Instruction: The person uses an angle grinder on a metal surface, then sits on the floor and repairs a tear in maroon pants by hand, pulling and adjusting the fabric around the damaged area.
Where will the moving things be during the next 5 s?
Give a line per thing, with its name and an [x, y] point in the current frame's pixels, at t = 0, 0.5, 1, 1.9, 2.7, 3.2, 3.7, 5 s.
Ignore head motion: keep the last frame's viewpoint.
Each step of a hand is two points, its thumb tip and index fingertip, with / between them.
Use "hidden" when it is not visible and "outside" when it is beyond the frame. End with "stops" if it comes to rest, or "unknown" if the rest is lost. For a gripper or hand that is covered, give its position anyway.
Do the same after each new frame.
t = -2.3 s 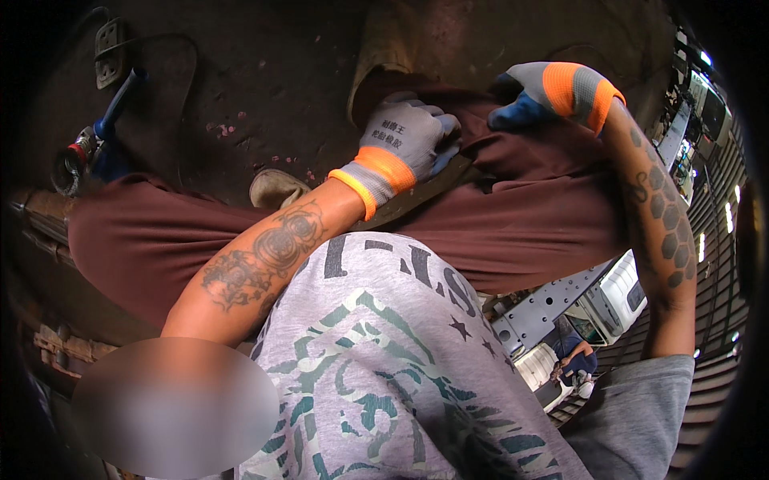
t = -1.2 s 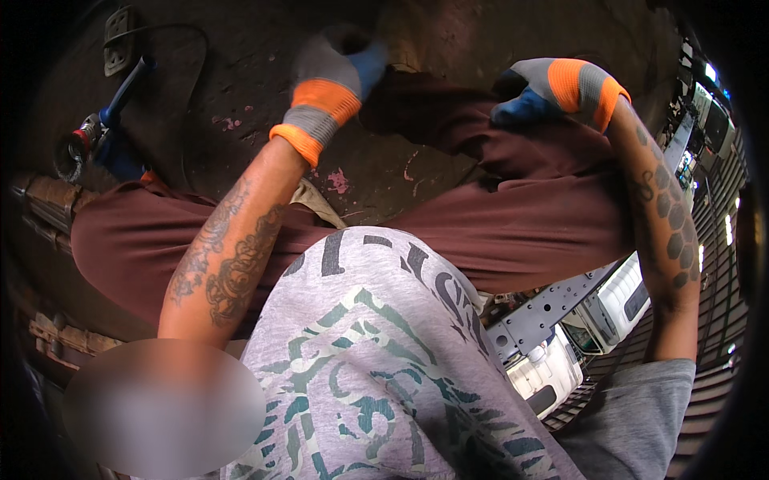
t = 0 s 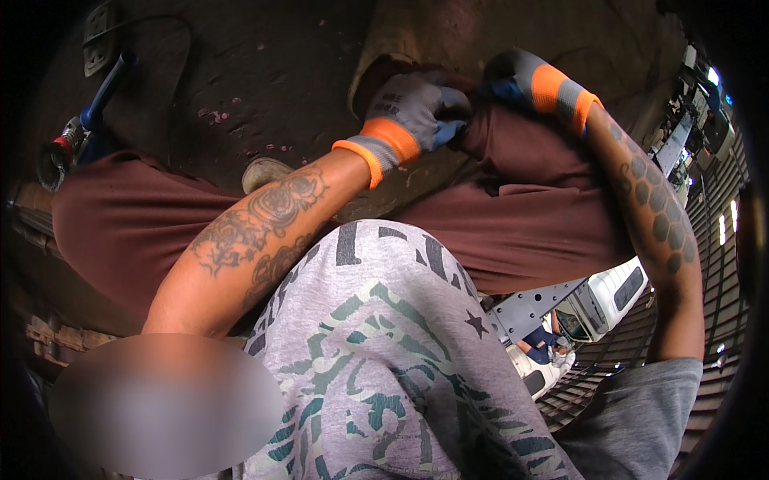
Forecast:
left hand: [459, 123]/[468, 107] [352, 6]/outside [455, 108]/[453, 90] [484, 130]/[459, 122] [466, 138]/[458, 123] [478, 123]/[458, 118] [384, 34]/[369, 35] [448, 114]/[461, 101]
right hand: [486, 87]/[486, 81] [488, 89]/[489, 82] [504, 94]/[517, 84] [494, 133]/[503, 92] [491, 112]/[492, 87] [494, 108]/[496, 85] [493, 101]/[495, 82] [523, 186]/[514, 169]

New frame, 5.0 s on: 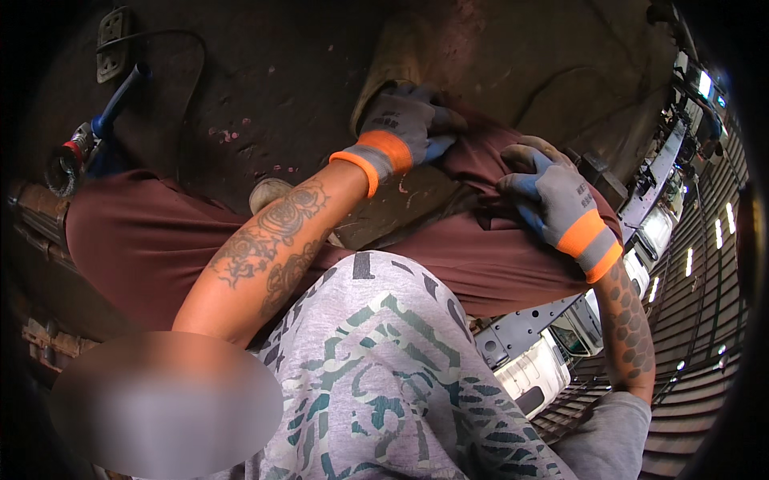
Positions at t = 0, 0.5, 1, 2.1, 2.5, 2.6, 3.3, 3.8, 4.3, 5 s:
left hand: [448, 133]/[460, 120] [417, 94]/[406, 77] [425, 114]/[409, 103] [446, 168]/[443, 170] [449, 167]/[449, 169] [450, 165]/[450, 166] [438, 176]/[440, 180] [452, 149]/[457, 148] [336, 54]/[343, 39] [419, 137]/[390, 98]
right hand: [519, 199]/[510, 184] [509, 168]/[515, 160] [494, 160]/[493, 141] [469, 157]/[469, 143] [467, 159]/[467, 146] [466, 158]/[466, 145] [468, 148]/[471, 137] [475, 145]/[475, 132] [479, 143]/[476, 132] [492, 142]/[484, 128]

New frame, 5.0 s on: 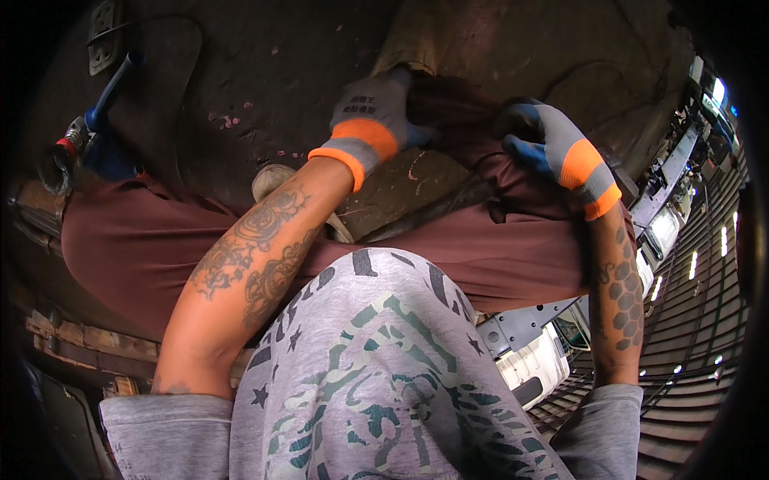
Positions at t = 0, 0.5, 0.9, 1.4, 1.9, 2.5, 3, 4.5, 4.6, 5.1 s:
left hand: [433, 131]/[403, 88] [376, 33]/[358, 21] [400, 65]/[384, 59] [388, 70]/[378, 72] [412, 73]/[406, 61] [388, 72]/[382, 65] [413, 72]/[398, 68] [405, 69]/[401, 57] [393, 63]/[389, 56] [401, 70]/[398, 60]
right hand: [511, 142]/[503, 126] [540, 179]/[525, 156] [513, 69]/[508, 68] [448, 88]/[445, 100] [465, 66]/[446, 72] [450, 54]/[433, 65] [438, 64]/[427, 65] [439, 59]/[429, 70] stops

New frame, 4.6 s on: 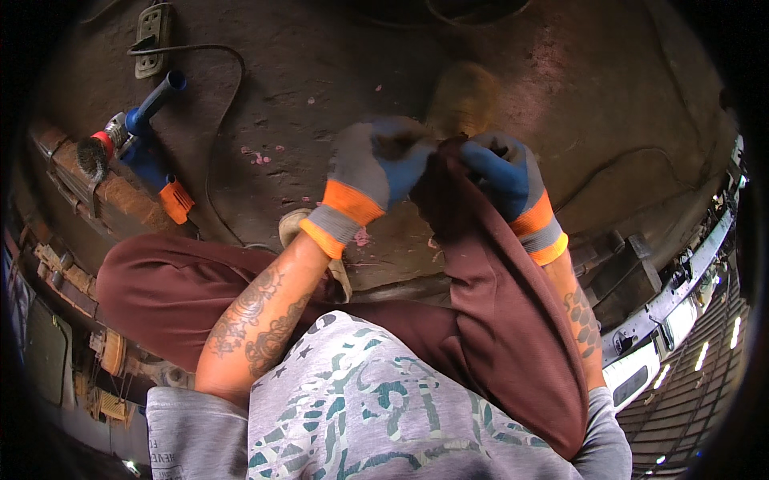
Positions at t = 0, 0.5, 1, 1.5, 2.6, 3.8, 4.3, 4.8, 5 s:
left hand: [423, 143]/[423, 132] [430, 152]/[430, 138] [427, 144]/[425, 132] [412, 137]/[411, 124] [362, 89]/[345, 87] [435, 183]/[427, 173] [467, 207]/[469, 196] [478, 192]/[483, 181] [480, 194]/[488, 181]
right hand: [470, 148]/[460, 157] [466, 149]/[454, 158] [467, 143]/[454, 149] [457, 161]/[452, 149] [538, 172]/[531, 174] [522, 193]/[512, 190] [503, 220]/[494, 218] [511, 201]/[497, 199] [510, 200]/[495, 198]

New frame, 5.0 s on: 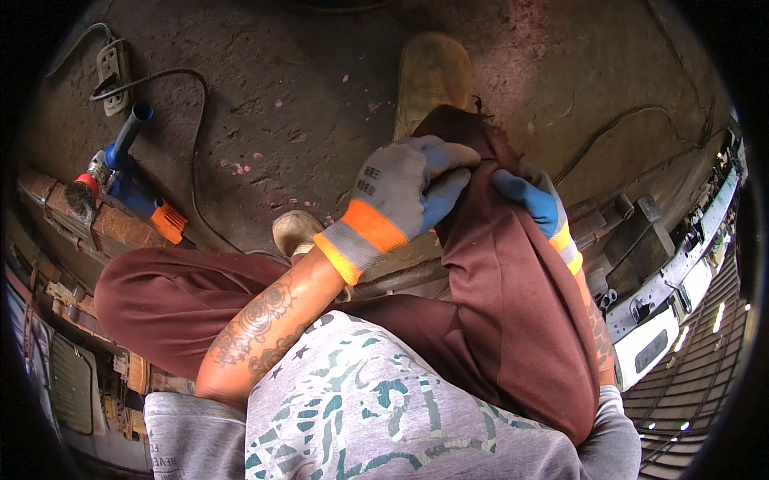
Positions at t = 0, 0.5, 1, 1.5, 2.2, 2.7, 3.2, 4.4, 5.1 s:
left hand: [465, 177]/[473, 162] [462, 185]/[469, 169] [305, 86]/[333, 77] [341, 106]/[339, 80] [415, 194]/[398, 184] [488, 221]/[498, 193] [506, 221]/[506, 199] [298, 78]/[265, 51] [464, 258]/[479, 238]
right hand: [501, 178]/[485, 177] [498, 185]/[481, 184] [504, 174]/[486, 168] [514, 180]/[494, 168] [568, 145]/[545, 141] [531, 229]/[522, 228] [543, 209]/[526, 213] [559, 175]/[544, 178] [524, 273]/[519, 244]

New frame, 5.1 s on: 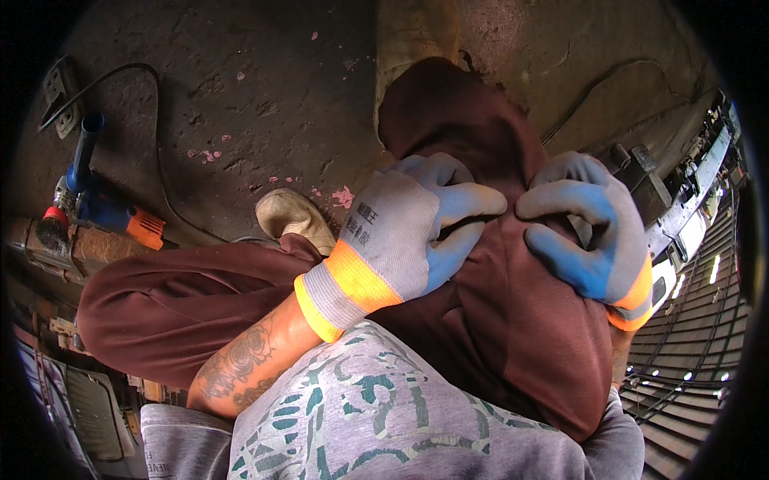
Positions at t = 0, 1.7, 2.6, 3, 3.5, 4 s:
left hand: [473, 226]/[488, 202] [225, 79]/[273, 52] [393, 233]/[364, 235] [412, 276]/[379, 285] [424, 286]/[395, 285] [405, 209]/[385, 204]
right hand: [544, 240]/[535, 208] [540, 227]/[544, 221] [546, 160]/[528, 165] [501, 155]/[490, 169] [488, 171]/[476, 176] [563, 173]/[546, 168]

